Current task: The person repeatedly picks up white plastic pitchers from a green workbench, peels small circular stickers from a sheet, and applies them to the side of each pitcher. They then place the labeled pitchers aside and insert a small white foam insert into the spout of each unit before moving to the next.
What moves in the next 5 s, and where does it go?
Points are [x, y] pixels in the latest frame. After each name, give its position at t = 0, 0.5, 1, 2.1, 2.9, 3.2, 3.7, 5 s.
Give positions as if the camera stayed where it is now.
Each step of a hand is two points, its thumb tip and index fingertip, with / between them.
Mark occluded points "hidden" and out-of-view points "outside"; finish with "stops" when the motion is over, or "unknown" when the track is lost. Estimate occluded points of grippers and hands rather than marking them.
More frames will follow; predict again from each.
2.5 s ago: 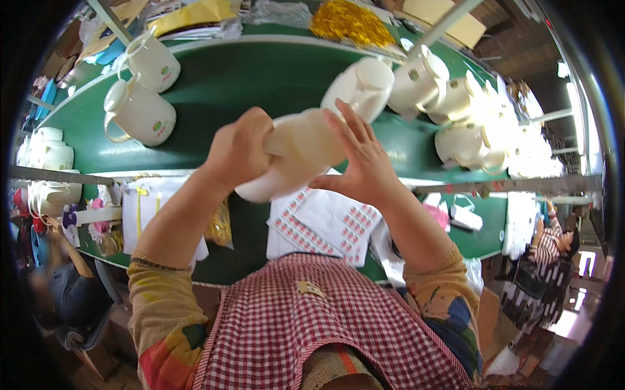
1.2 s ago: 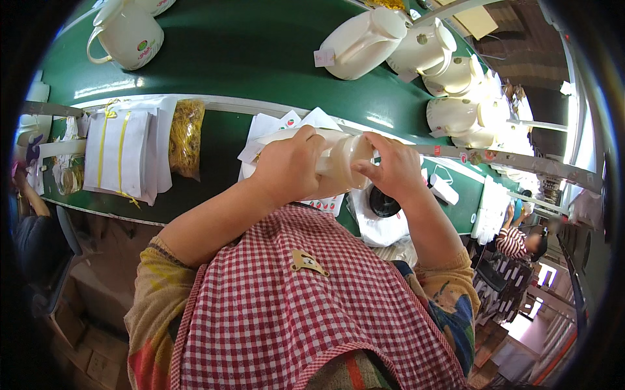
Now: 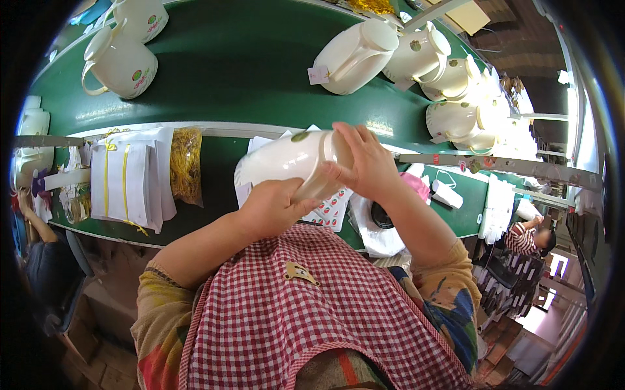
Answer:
white lidded pitcher: [291, 166] [272, 49] [275, 58] [272, 79] stops
white lidded pitcher: [121, 64] [121, 64] [121, 64] [127, 64] [197, 87] [202, 90] [204, 63] [199, 72]
left hand: [315, 206]/[301, 197] [280, 66]/[280, 71] [275, 68]/[276, 75] [103, 78]/[97, 74] [212, 104]/[190, 113] [223, 107]/[204, 113] [211, 59]/[199, 66] [200, 71]/[191, 77]
right hand: [321, 176]/[334, 123] [274, 38]/[278, 10] [278, 49]/[272, 25] [332, 109]/[327, 104] [220, 86]/[205, 40] [242, 93]/[216, 56] [222, 44]/[200, 25] [196, 57]/[172, 38]

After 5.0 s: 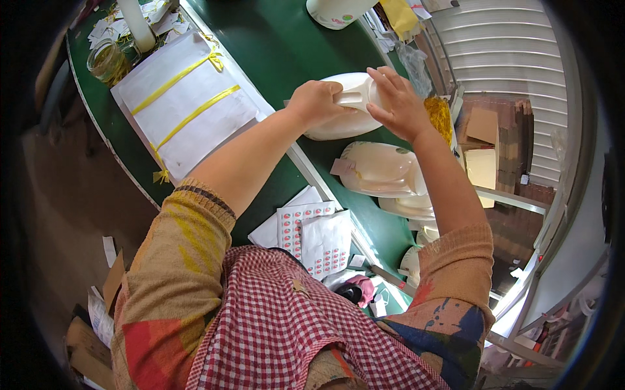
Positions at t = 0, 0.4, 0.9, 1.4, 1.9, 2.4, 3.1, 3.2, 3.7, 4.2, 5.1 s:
white lidded pitcher: [342, 107] [343, 108] [346, 109] [345, 109] [346, 112] [354, 112] [341, 111] [341, 111] [339, 115] [345, 119] [369, 117]
sheet of round stickers: [326, 244] [326, 244] [326, 244] [326, 244] [326, 244] [326, 244] [326, 244] [326, 244] [326, 244] [326, 244] [312, 235]
left hand: [350, 114]/[335, 105] [351, 115]/[334, 106] [352, 117]/[333, 107] [353, 119]/[332, 110] [356, 122]/[335, 111] [354, 122]/[331, 112] [354, 131]/[333, 125] [352, 136]/[332, 131] [343, 132]/[321, 129] [345, 126]/[328, 123] [287, 238]/[281, 238]
right hand: [367, 108]/[371, 71] [369, 104]/[376, 72] [369, 105]/[383, 71] [361, 100]/[385, 72] [363, 105]/[376, 78] [412, 97]/[411, 87] [362, 105]/[384, 85] [360, 106]/[382, 81] [350, 106]/[377, 83] [361, 101]/[390, 87] [293, 278]/[309, 267]

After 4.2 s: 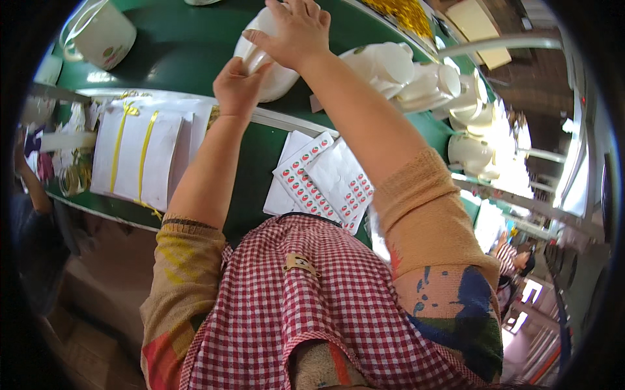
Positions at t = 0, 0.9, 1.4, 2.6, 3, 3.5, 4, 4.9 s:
white lidded pitcher: [269, 57] [284, 31] stops
white lidded pitcher: [426, 86] [426, 86] [426, 86] [426, 86] [426, 86] [426, 86] [426, 86] [459, 125]
sheet of round stickers: [342, 180] [337, 173] [327, 170] [340, 167] [344, 166] [346, 167] [336, 162] [365, 173]
left hand: [268, 63]/[253, 72] [307, 191]/[304, 193] [322, 187]/[317, 185] [338, 197]/[335, 187] [341, 201]/[340, 190] [345, 203]/[344, 189] [336, 198]/[333, 186] [439, 103]/[434, 104]
right hand: [253, 35]/[273, 0] [338, 223]/[347, 206] [362, 220]/[364, 211] [347, 212]/[351, 208] [350, 213]/[354, 210] [353, 212]/[355, 209] [355, 204]/[351, 204] [396, 183]/[392, 179]

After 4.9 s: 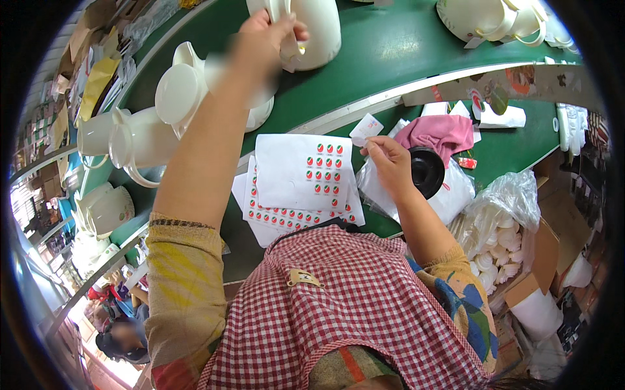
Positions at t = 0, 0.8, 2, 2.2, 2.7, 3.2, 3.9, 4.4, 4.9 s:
white lidded pitcher: [305, 31] [329, 57] [327, 55] [328, 55] [337, 38] [428, 8] stops
left hand: [293, 18]/[297, 23] outside outside outside [351, 3]/outside [431, 54]/[425, 43] [290, 208]/[295, 207] [324, 198]/[327, 194] [328, 206]/[328, 197]
right hand: [368, 145]/[362, 143] [362, 81]/[364, 75] [361, 86]/[351, 75] [357, 91]/[347, 74] [391, 106]/[391, 87] [388, 168]/[384, 160] [344, 191]/[336, 182] [340, 210]/[343, 202] [335, 215]/[338, 211]

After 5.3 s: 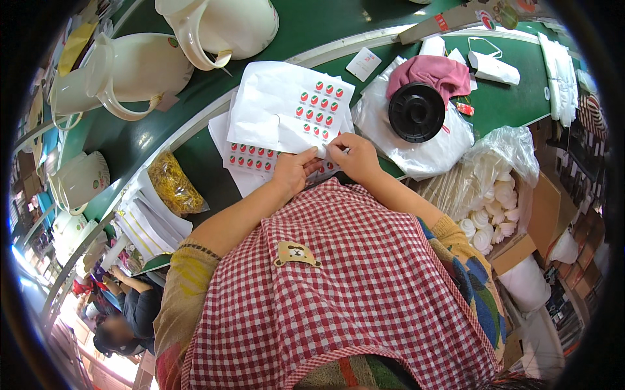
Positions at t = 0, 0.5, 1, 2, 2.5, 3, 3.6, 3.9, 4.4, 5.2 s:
white lidded pitcher: [220, 24] [220, 24] outside outside outside outside outside hidden hidden hidden
left hand: [313, 149]/[312, 140] [244, 120]/[236, 111] outside outside outside outside outside outside [280, 148]/[286, 146] [300, 137]/[301, 130]
right hand: [332, 148]/[332, 147] [367, 106]/[362, 105] [353, 44]/[348, 38] [295, 6]/outside [303, 10]/[289, 1] [305, 6]/outside [372, 89]/[369, 79] [341, 115]/[335, 103] [335, 120]/[329, 109] [315, 143]/[319, 136]

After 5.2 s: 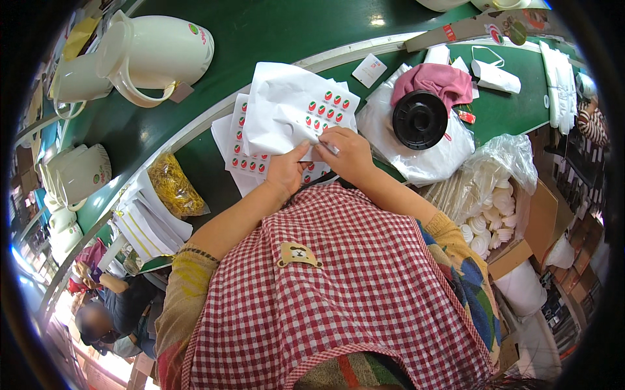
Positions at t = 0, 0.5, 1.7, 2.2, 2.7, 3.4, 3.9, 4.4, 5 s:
white lidded pitcher: [156, 53] [156, 53] [244, 12] [249, 17] [250, 16] [250, 16] [248, 8] outside outside
left hand: [303, 141]/[304, 134] [299, 143]/[298, 137] outside outside outside outside outside [416, 21]/[414, 12] [189, 33]/[186, 31]
right hand: [319, 147]/[323, 141] [333, 129]/[331, 129] [256, 68]/[246, 53] [275, 24]/[271, 14] [279, 22]/[269, 14] [285, 26]/[270, 17] [304, 25]/outside [380, 116]/[378, 110] [350, 113]/[345, 109]

